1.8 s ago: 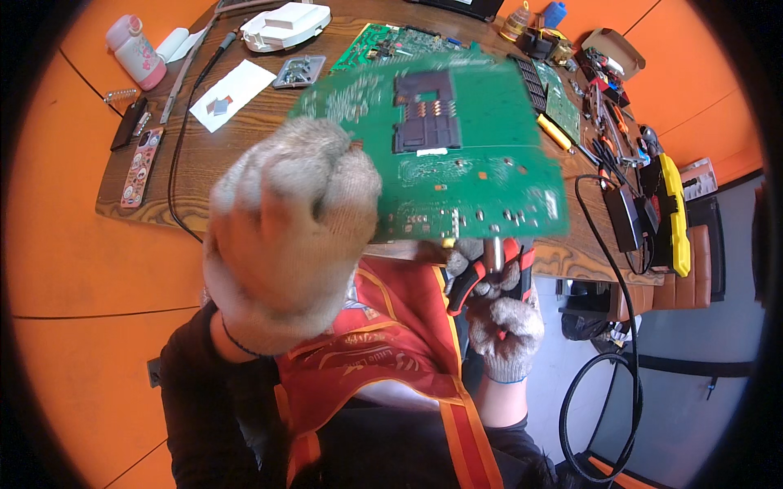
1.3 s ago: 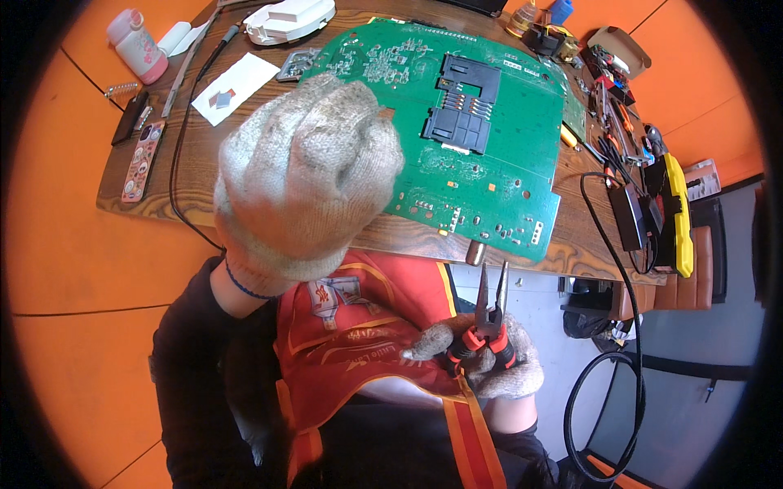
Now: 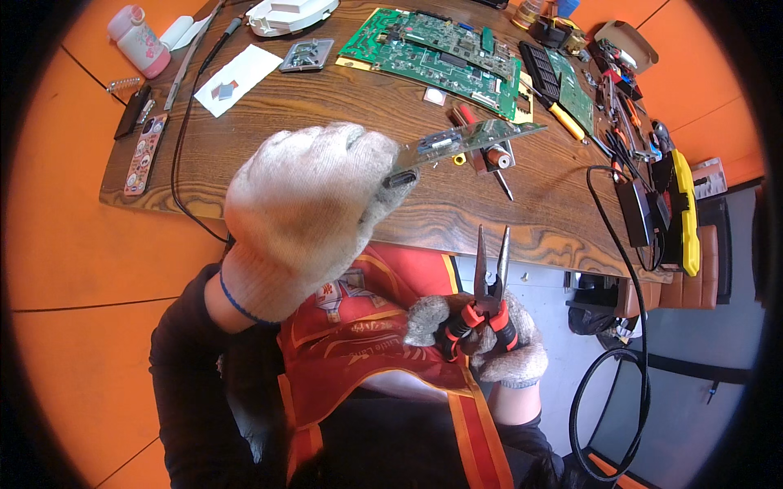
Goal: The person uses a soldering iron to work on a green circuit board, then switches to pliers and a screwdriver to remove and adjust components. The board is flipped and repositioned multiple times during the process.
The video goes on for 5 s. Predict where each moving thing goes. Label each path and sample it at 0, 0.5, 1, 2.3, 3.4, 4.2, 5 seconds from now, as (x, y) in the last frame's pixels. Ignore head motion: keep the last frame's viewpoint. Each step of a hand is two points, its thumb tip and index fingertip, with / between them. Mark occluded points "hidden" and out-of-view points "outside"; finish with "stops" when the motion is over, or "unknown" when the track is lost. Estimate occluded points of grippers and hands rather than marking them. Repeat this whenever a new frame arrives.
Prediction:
green circuit board with rectangular cutout: (447, 145) (448, 156) (448, 156) (444, 195) (416, 130) (432, 112) (443, 193)
red and black needle-nose pliers: (488, 302) (489, 298) (490, 299) (490, 310) (468, 202) (497, 233) (485, 282)
left hand: (383, 179)/(372, 162) (385, 192)/(374, 165) (385, 196)/(375, 173) (376, 224)/(374, 212) (384, 145)/(383, 121) (409, 128)/(385, 121) (399, 229)/(388, 194)
right hand: (474, 382)/(471, 335) (471, 377)/(469, 337) (475, 379)/(473, 335) (515, 392)/(461, 349) (483, 242)/(450, 243) (500, 299)/(442, 243) (481, 358)/(439, 326)

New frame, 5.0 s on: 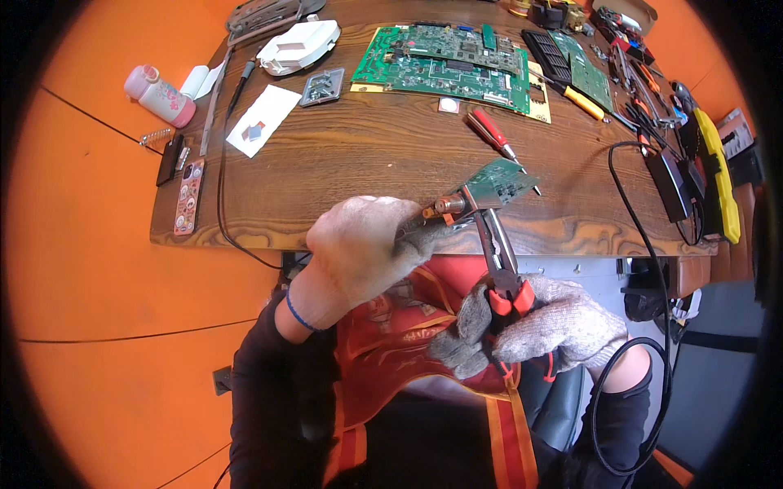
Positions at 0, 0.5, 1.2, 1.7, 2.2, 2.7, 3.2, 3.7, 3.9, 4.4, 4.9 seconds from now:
green circuit board with rectangular cutout: (465, 199) (455, 216) (448, 185) (414, 116) (396, 112) (410, 109) (425, 142) (410, 151) (404, 152) (385, 130) (401, 170)
red and black needle-nose pliers: (507, 281) (514, 291) (513, 236) (472, 119) (409, 65) (460, 191) (455, 225) (466, 220) (473, 203) (464, 159) (469, 271)
left hand: (429, 240)/(414, 208) (424, 245)/(414, 226) (417, 216)/(408, 203) (399, 141)/(385, 144) (379, 94)/(379, 104) (385, 145)/(390, 146) (403, 179)/(393, 170) (383, 192)/(369, 177) (384, 184)/(369, 174) (382, 154)/(367, 157) (352, 175)/(373, 190)
right hand: (506, 354)/(467, 327) (511, 364)/(486, 336) (507, 262)/(513, 242) (491, 140)/(488, 123) (429, 77)/(430, 68) (443, 242)/(433, 214) (465, 298)/(442, 288) (455, 275)/(454, 260) (468, 237)/(469, 222) (467, 187)/(470, 167) (463, 360)/(421, 320)

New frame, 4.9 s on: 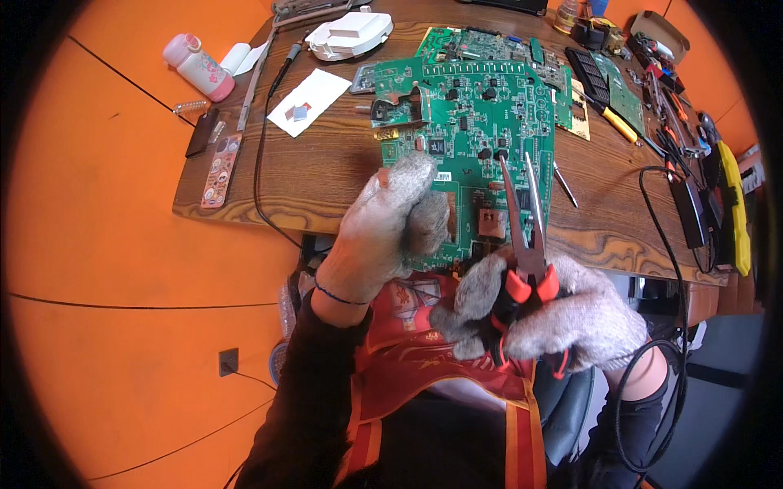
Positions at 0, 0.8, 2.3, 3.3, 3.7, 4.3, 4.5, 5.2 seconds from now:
green circuit board with rectangular cutout: (462, 165) (489, 174) (455, 179) (453, 189) (421, 167) (435, 160) (437, 156) (495, 195)
red and black needle-nose pliers: (531, 265) (516, 277) (575, 244) (546, 233) (538, 264) (540, 239) (542, 224) (508, 241)
left hand: (415, 163)/(432, 181) (448, 229)/(431, 226) (429, 177)/(422, 209) (406, 208)/(441, 178) (412, 215)/(398, 180) (445, 214)/(435, 184) (447, 212)/(428, 169) (465, 228)/(464, 195)
right hand: (519, 350)/(480, 310) (512, 356)/(481, 318) (549, 284)/(540, 248) (517, 237)/(510, 226) (516, 288)/(514, 248) (536, 267)/(550, 249) (538, 246)/(554, 230) (482, 286)/(486, 287)

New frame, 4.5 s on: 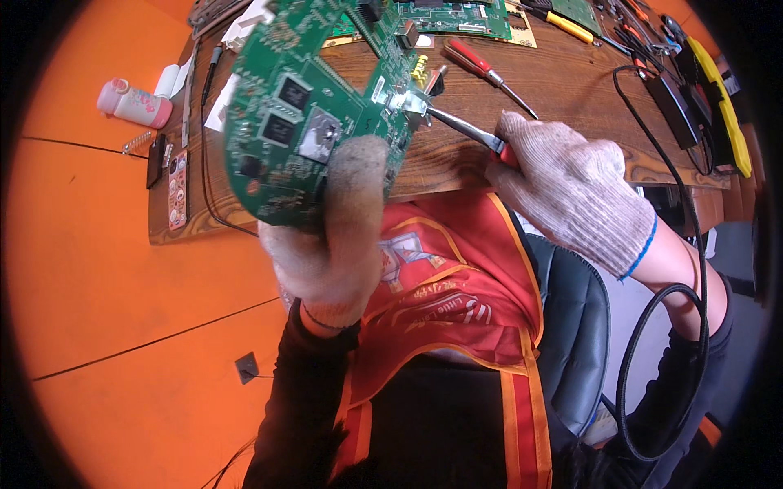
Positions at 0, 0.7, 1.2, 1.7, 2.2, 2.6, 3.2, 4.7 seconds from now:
green circuit board with rectangular cutout: (324, 104) (414, 125) (312, 94) (348, 101) (343, 81) (320, 92) (325, 104) (320, 133)
red and black needle-nose pliers: (497, 145) (460, 174) (433, 201) (444, 196) (440, 178) (496, 215) (494, 256) (529, 76)
left hand: (355, 159)/(320, 121) (393, 171)/(375, 134) (283, 150)/(273, 118) (320, 126)/(339, 107) (317, 107)/(313, 91) (267, 119)/(276, 108) (278, 148)/(283, 134) (282, 143)/(291, 128)
right hand: (497, 171)/(513, 150) (441, 230)/(450, 230) (432, 225)/(413, 238) (446, 223)/(443, 235) (478, 213)/(409, 194) (515, 260)/(459, 210) (510, 306)/(447, 265) (533, 94)/(548, 66)

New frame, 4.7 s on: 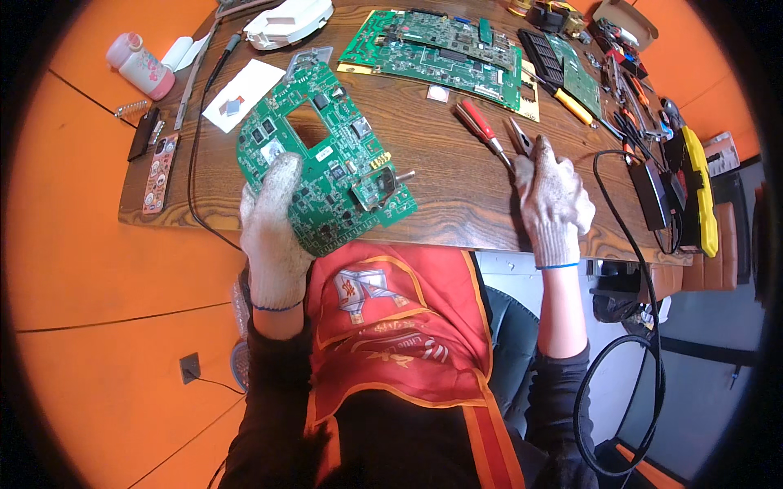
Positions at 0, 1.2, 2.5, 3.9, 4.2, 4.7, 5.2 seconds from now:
green circuit board with rectangular cutout: (325, 161) (364, 135) (407, 173) (377, 137) (366, 155) (383, 141) (382, 144)
red-handled screwdriver: (493, 143) (477, 110) (515, 109) (494, 21) (430, 142) (495, 81) (453, 70)
left hand: (287, 162)/(298, 148) (254, 135)/(294, 111) (385, 213)/(372, 170) (359, 147)/(339, 139) (354, 146)/(352, 137) (373, 174)/(355, 152) (376, 179)/(355, 154)
right hand: (525, 164)/(545, 140) (446, 116)/(450, 97) (568, 65)/(577, 15) (416, 16)/outside (408, 95)/(464, 90) (554, 11)/outside (487, 6)/outside

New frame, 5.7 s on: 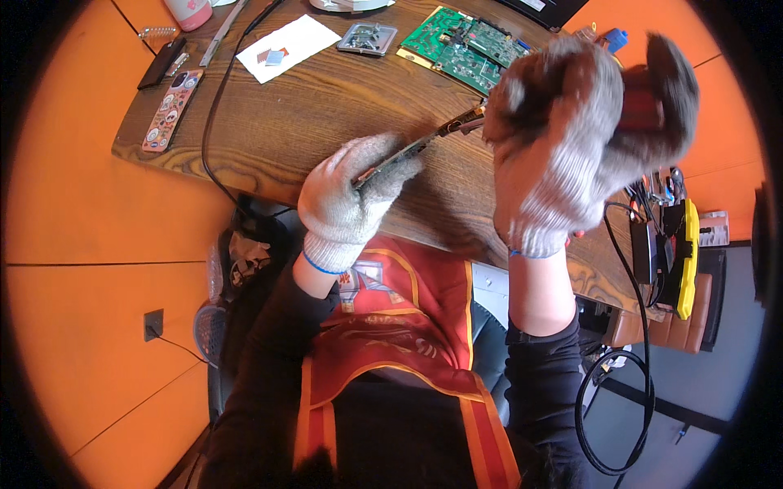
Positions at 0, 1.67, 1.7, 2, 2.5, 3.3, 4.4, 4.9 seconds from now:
green circuit board with rectangular cutout: (418, 147) (437, 169) (438, 170) (444, 180) (443, 184) (415, 161) (429, 136) (429, 113)
red-handled screwdriver: (587, 104) (558, 164) (557, 166) (570, 175) (569, 170) (494, 118) (475, 124) hidden
left hand: (414, 172)/(394, 142) (410, 199)/(401, 161) (409, 201)/(401, 162) (411, 208)/(408, 168) (409, 212)/(410, 173) (409, 187)/(397, 156) (414, 159)/(408, 136) (403, 131)/(403, 106)
right hand: (566, 53)/(590, 37) (689, 194)/(675, 182) (688, 190)/(676, 193) (687, 189)/(673, 221) (683, 142)/(668, 200) (634, 45)/(592, 97) (600, 37)/(585, 44) (569, 62)/(576, 58)

